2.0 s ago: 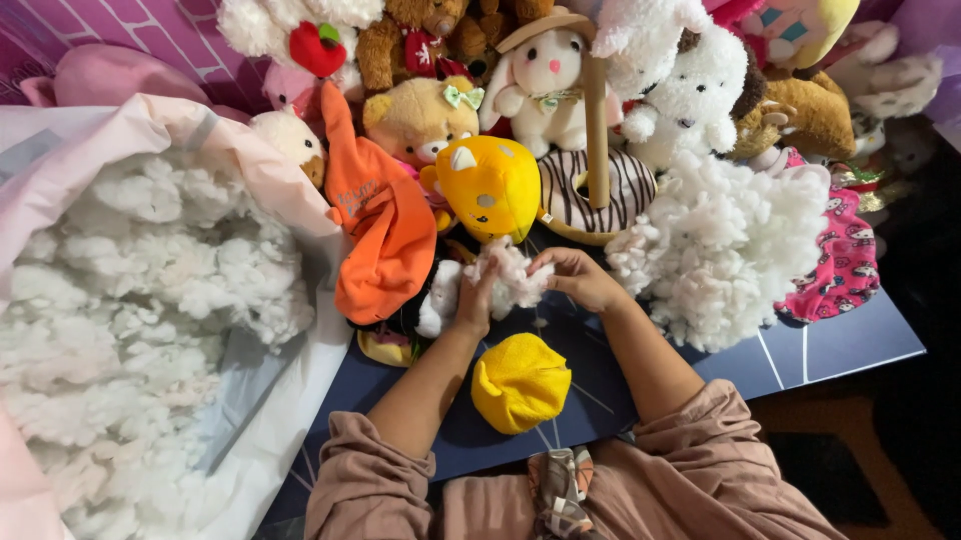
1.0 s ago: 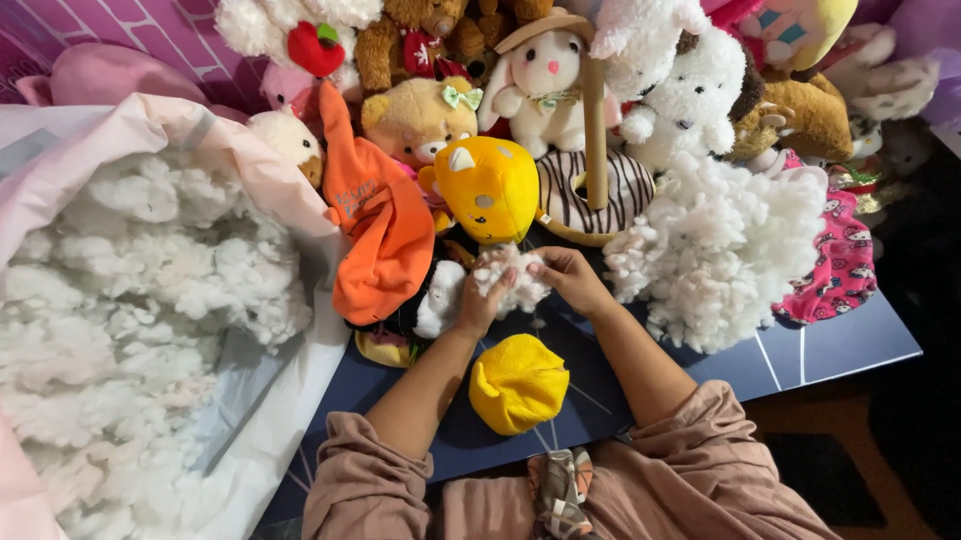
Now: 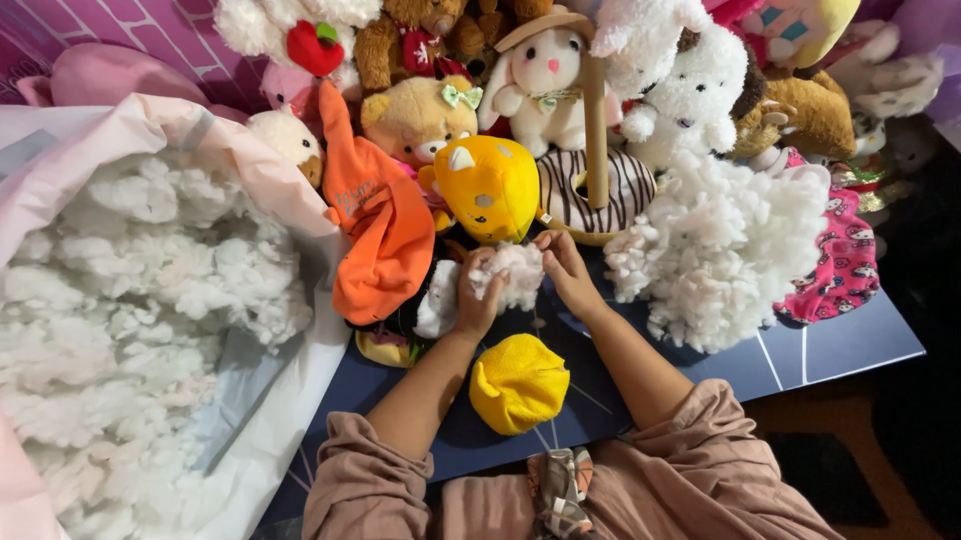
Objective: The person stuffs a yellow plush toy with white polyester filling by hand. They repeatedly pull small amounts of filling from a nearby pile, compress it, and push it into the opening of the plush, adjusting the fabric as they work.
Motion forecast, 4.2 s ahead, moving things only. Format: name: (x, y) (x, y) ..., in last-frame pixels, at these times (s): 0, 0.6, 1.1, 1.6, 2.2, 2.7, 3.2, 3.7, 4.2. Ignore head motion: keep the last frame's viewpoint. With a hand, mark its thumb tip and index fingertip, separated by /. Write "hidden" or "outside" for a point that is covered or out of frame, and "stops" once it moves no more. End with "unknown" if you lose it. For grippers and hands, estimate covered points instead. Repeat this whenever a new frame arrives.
handful of white polyester filling: (509, 274) (508, 278) (496, 271) (513, 274) (516, 271) (514, 264) (509, 269) (516, 271) (534, 269)
left hand: (504, 270)/(497, 263) (501, 260)/(501, 250) (489, 265)/(494, 245) (509, 272)/(513, 256) (517, 284)/(510, 255) (501, 281)/(497, 251) (499, 279)/(499, 269) (508, 297)/(504, 259) (524, 282)/(517, 254)
right hand: (545, 249)/(541, 247) (519, 264)/(528, 261) (516, 302)/(507, 255) (532, 262)/(537, 263) (533, 272)/(531, 254) (511, 291)/(523, 250) (521, 278)/(515, 261) (522, 287)/(516, 257) (550, 281)/(528, 248)

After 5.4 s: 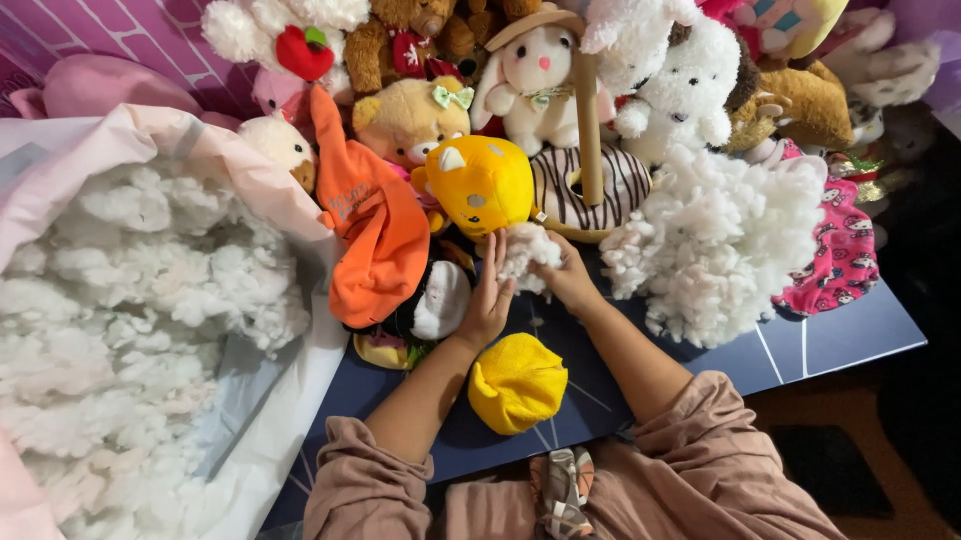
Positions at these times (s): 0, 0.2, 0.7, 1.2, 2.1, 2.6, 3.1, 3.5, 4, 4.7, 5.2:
handful of white polyester filling: (527, 255) (522, 260) (526, 267) (535, 270) (531, 269) (513, 277) (523, 270) (527, 270) (520, 275) stops
left hand: (511, 276)/(491, 233) (524, 306)/(486, 243) (515, 326)/(481, 251) (532, 301)/(498, 233) (508, 282)/(510, 253) (514, 277)/(510, 255) (506, 275)/(510, 243) (524, 286)/(509, 244) (500, 274)/(498, 270) (519, 287)/(510, 250) (494, 280)/(498, 262)
right hand: (527, 265)/(529, 239) (521, 273)/(523, 237) (514, 280)/(521, 245) (535, 283)/(524, 252) (525, 275)/(522, 258) (507, 293)/(502, 248) (532, 280)/(522, 246) (525, 275)/(526, 237) (512, 271)/(512, 247) (521, 266)/(519, 244) (506, 292)/(511, 253)

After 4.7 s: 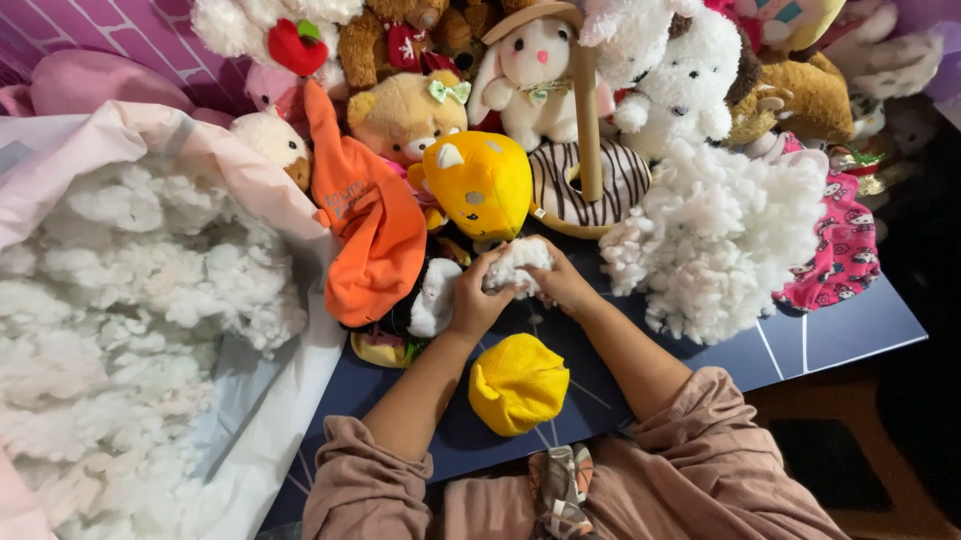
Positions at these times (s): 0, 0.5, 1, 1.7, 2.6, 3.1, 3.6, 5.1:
left hand: (518, 282)/(508, 246) (492, 276)/(496, 258) (516, 279)/(502, 236) (508, 273)/(501, 244) (502, 279)/(497, 236) (509, 283)/(507, 249) (510, 275)/(510, 260) (501, 287)/(497, 274)
right hand: (520, 262)/(517, 239) (505, 288)/(509, 248) (525, 262)/(524, 258) (565, 260)/(564, 228) (515, 270)/(511, 266) (545, 274)/(548, 202) (502, 285)/(502, 245) (509, 286)/(506, 241)

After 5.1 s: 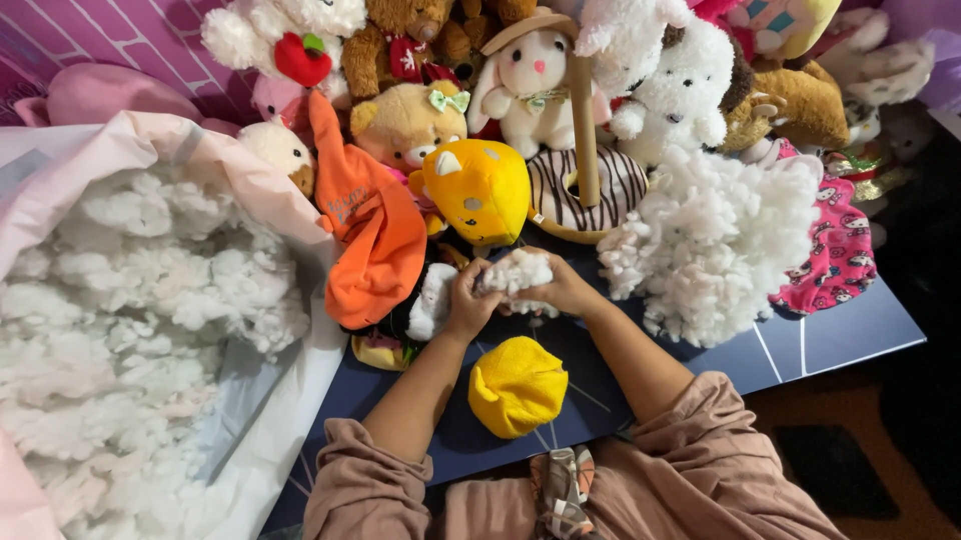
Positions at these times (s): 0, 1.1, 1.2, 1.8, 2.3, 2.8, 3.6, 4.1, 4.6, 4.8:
left hand: (501, 292)/(497, 279) (508, 289)/(495, 278) (517, 291)/(500, 275) (519, 281)/(514, 258) (502, 273)/(502, 255) (524, 288)/(508, 258) (499, 259)/(488, 244) (508, 286)/(504, 246) (496, 275)/(489, 253) (497, 282)/(502, 265)
right hand: (509, 290)/(505, 246) (510, 283)/(509, 259) (515, 280)/(514, 259) (520, 298)/(506, 258) (516, 271)/(507, 254) (510, 278)/(512, 255) (517, 288)/(527, 246) (524, 274)/(519, 248) (513, 291)/(505, 228) (529, 261)/(516, 221)

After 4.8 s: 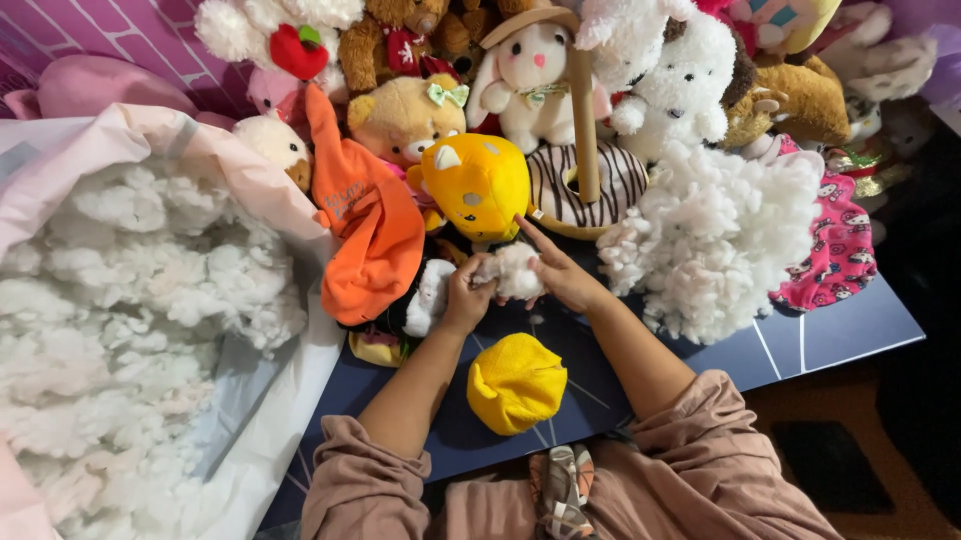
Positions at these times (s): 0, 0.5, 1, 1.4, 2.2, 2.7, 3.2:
left hand: (496, 278)/(501, 261) (523, 291)/(512, 248) (500, 274)/(494, 249) (505, 283)/(517, 260) (515, 286)/(518, 263) (525, 288)/(526, 254) (497, 276)/(512, 253)
right hand: (527, 257)/(515, 217) (519, 270)/(516, 252) (539, 249)/(502, 239) (523, 274)/(508, 240) (516, 271)/(505, 232) (515, 277)/(510, 245) (513, 273)/(499, 244)

